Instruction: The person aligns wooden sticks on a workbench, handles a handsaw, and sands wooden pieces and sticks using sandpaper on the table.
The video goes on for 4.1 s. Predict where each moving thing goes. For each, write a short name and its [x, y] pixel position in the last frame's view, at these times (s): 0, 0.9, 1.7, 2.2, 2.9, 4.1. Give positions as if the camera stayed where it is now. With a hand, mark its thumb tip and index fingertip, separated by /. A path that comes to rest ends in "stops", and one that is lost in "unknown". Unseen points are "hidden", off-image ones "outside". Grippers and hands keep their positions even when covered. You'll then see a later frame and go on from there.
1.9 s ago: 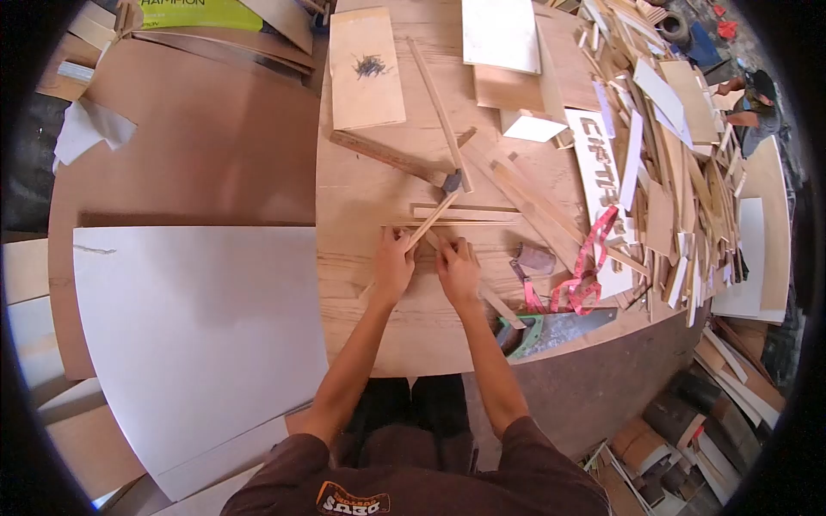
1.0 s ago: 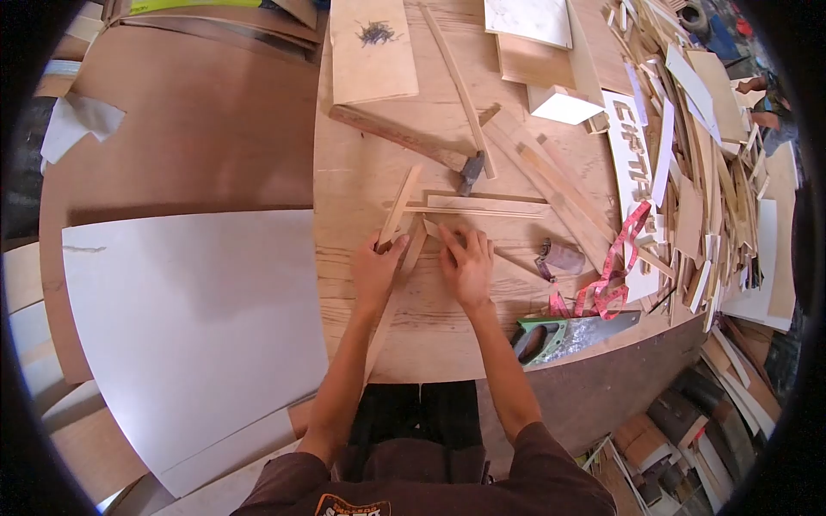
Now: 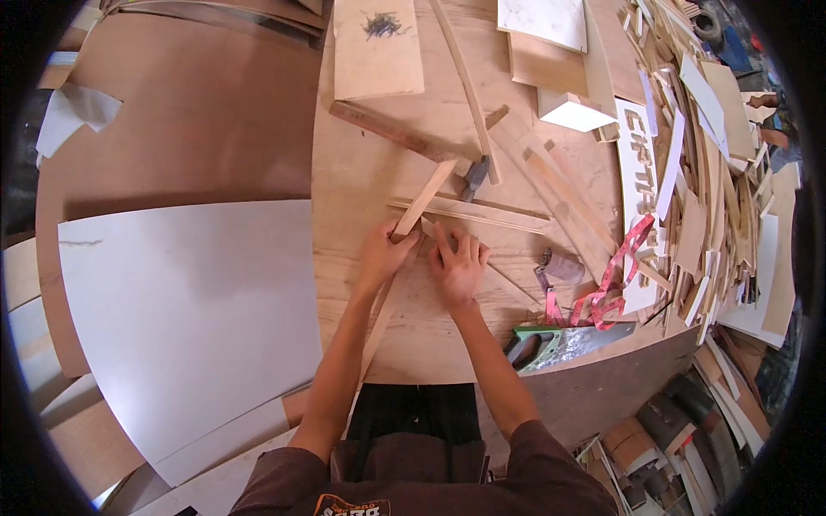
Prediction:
thin wooden stick: [487, 263] [491, 251] stops

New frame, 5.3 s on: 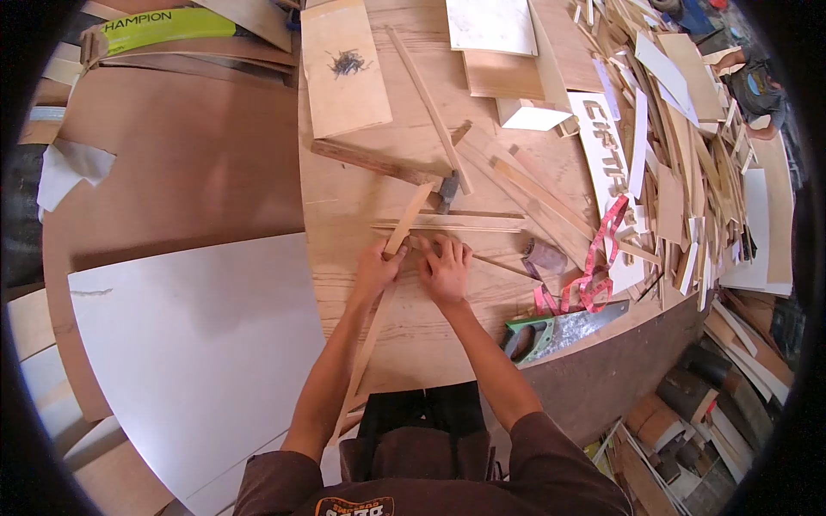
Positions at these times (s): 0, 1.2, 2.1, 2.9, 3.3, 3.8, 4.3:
short flat wooden stick: [392, 246] [436, 295] [591, 267] [582, 290] stops
long wooden stick: [372, 335] [372, 335] [372, 335] [379, 313] [421, 417] outside [627, 475]
left hand: [406, 246]/[403, 240] [436, 327]/[446, 322] [537, 338]/[533, 325] [384, 312]/[376, 299] [419, 425]/[429, 414] outside [589, 482]/[599, 474]
right hand: [421, 259]/[423, 239] [433, 318]/[431, 312] [584, 289]/[600, 261] [448, 333]/[457, 308] [519, 433]/[500, 380] outside [636, 480]/[625, 475]

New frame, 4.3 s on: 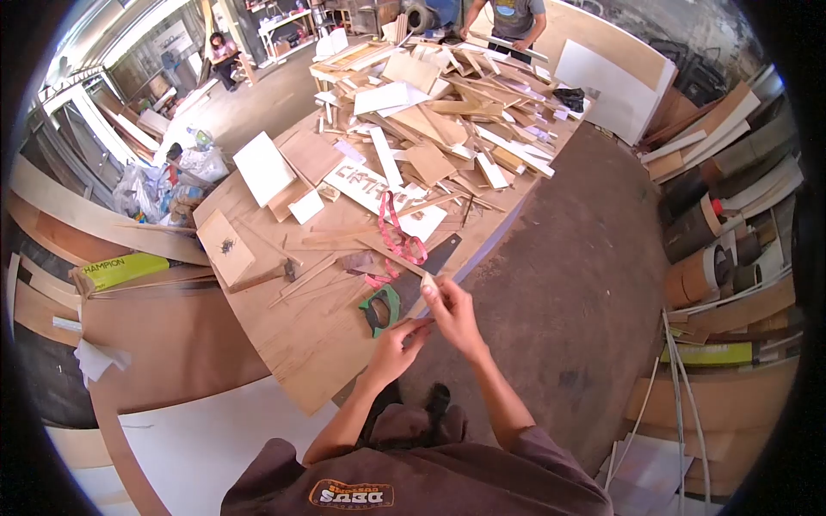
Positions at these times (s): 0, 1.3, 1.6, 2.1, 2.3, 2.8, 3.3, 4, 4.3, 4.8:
long wooden stick: [427, 294] [435, 308] [440, 312] [464, 319] [472, 349] [480, 399] [429, 398] [417, 389] [425, 375] [421, 400]
maroon sandpaper sheet: [357, 262] [357, 262] [365, 253] [380, 279] [405, 314] [396, 376] [333, 367] [315, 344] [322, 343] [329, 343]
left hand: [426, 331]/[431, 320] [347, 271]/[338, 262] [360, 256]/[356, 252] [378, 282]/[371, 279] [398, 317]/[390, 305] [392, 385]/[384, 370] [316, 377]/[313, 373] [305, 343]/[296, 340] [312, 351]/[303, 333] [317, 352]/[310, 331]
right hand: [426, 286]/[432, 298] [366, 272]/[371, 268] [374, 263]/[383, 257] [388, 280]/[393, 264] [410, 315]/[419, 304] [411, 361]/[425, 351] [350, 347]/[366, 342] [319, 342]/[324, 338] [319, 341]/[323, 340] [323, 344]/[319, 332]

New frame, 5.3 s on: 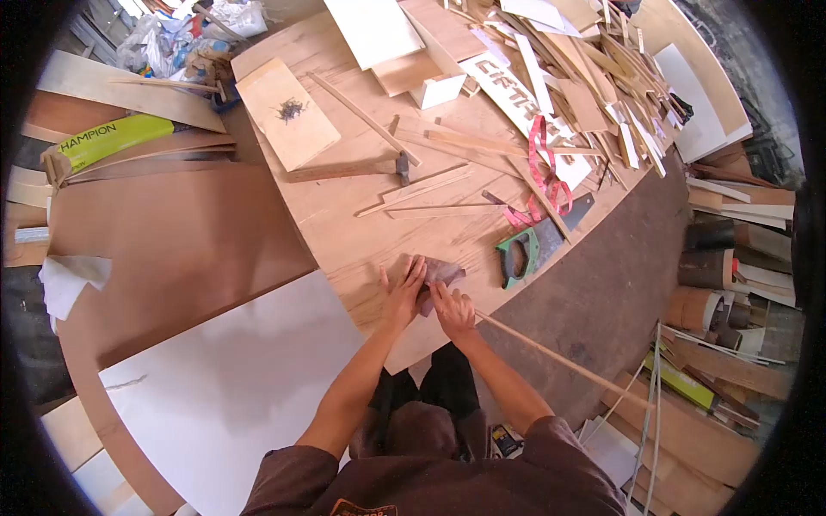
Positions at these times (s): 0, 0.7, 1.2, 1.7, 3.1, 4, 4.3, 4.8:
long wooden stick: [545, 351] [552, 228] [570, 183] [559, 176] stops
green-handled handsaw: [543, 239] [543, 239] [539, 239] [571, 236] [697, 196] [672, 100] [657, 76] [648, 65]
left hand: [428, 292]/[424, 264] [461, 260]/[451, 235] [510, 252]/[491, 242] [553, 245]/[545, 231] [704, 190]/[701, 189] [687, 105]/[685, 104] [674, 92]/[671, 91] [672, 80]/[670, 79]
right hand: [442, 298]/[437, 282] [508, 233]/[494, 212] [522, 196]/[510, 182] [569, 185]/[562, 178] [710, 211]/[707, 211] [682, 105]/[679, 101] [666, 81]/[662, 77] [664, 79]/[665, 69]

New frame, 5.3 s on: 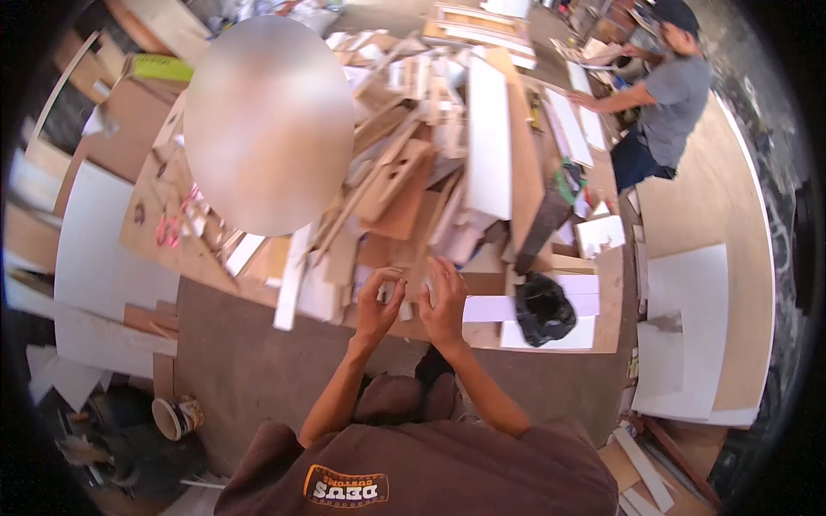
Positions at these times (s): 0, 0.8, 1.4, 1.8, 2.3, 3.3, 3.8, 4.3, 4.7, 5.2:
thin wooden stick: [158, 201] [158, 201] [158, 201] [158, 201] [158, 198] [151, 210] [152, 209] [148, 212] stops
pink measuring tape: [172, 226] [172, 226] [172, 226] [172, 226] [172, 226] [173, 223] [166, 222] [152, 215] [144, 209] [160, 212]
left hand: [401, 282]/[399, 280] [174, 332]/[176, 331] [145, 261]/[148, 261] [143, 223]/[145, 222] [141, 208]/[141, 198] [149, 211]/[152, 204] [146, 214]/[150, 206] [142, 217]/[145, 208] [144, 225]/[149, 216] [150, 201]/[152, 201]
right hand: [426, 285]/[434, 259] [177, 307]/[182, 303] [162, 234]/[163, 223] [160, 213]/[165, 203] [160, 214]/[165, 211] [168, 234]/[171, 231] [166, 237]/[169, 231] [150, 221]/[153, 218] [141, 219]/[144, 217] [182, 230]/[188, 220]

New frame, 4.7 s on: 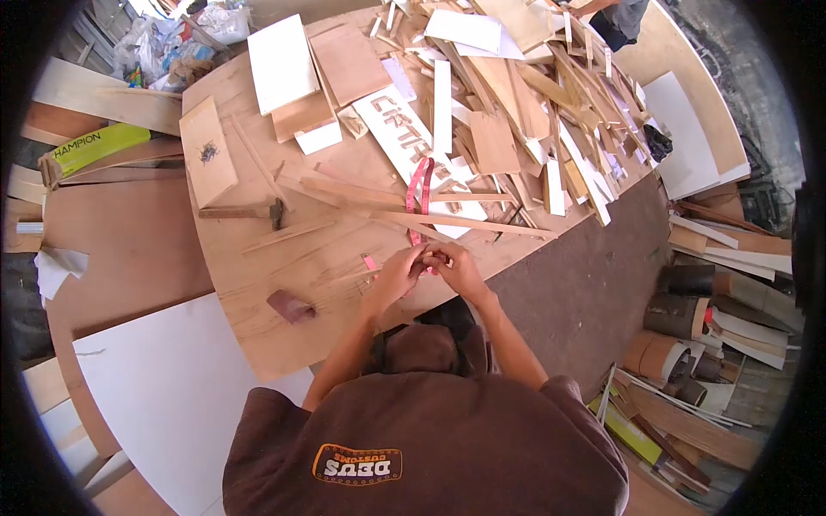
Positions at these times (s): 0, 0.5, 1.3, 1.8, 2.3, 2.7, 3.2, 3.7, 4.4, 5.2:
short flat wooden stick: [419, 230] [419, 230] [398, 222] [336, 279] [311, 367] [319, 332] [328, 322] [329, 355] [323, 367] [300, 316]
thin wooden stick: [377, 268] [346, 275] [347, 251] [318, 281] stops
maroon sandpaper sheet: [290, 307] [290, 307] [290, 307] [290, 307] [289, 306] [300, 315] [291, 322] [288, 331] [275, 342] [281, 317]
left hand: [426, 267]/[429, 246] [366, 242]/[364, 240] [356, 219]/[343, 208] [317, 278]/[317, 268] [290, 309]/[271, 294] [298, 315]/[283, 301] [273, 325]/[266, 321] [274, 328]/[265, 325] [264, 356]/[261, 341] [267, 316]/[260, 299]
right hand: [428, 259]/[426, 252] [429, 244]/[428, 227] [415, 231]/[411, 227] [323, 279]/[324, 267] [279, 315]/[277, 320] [307, 319]/[312, 321] [309, 315]/[326, 301] [297, 318]/[309, 313] [298, 333]/[284, 319] [289, 315]/[288, 288]

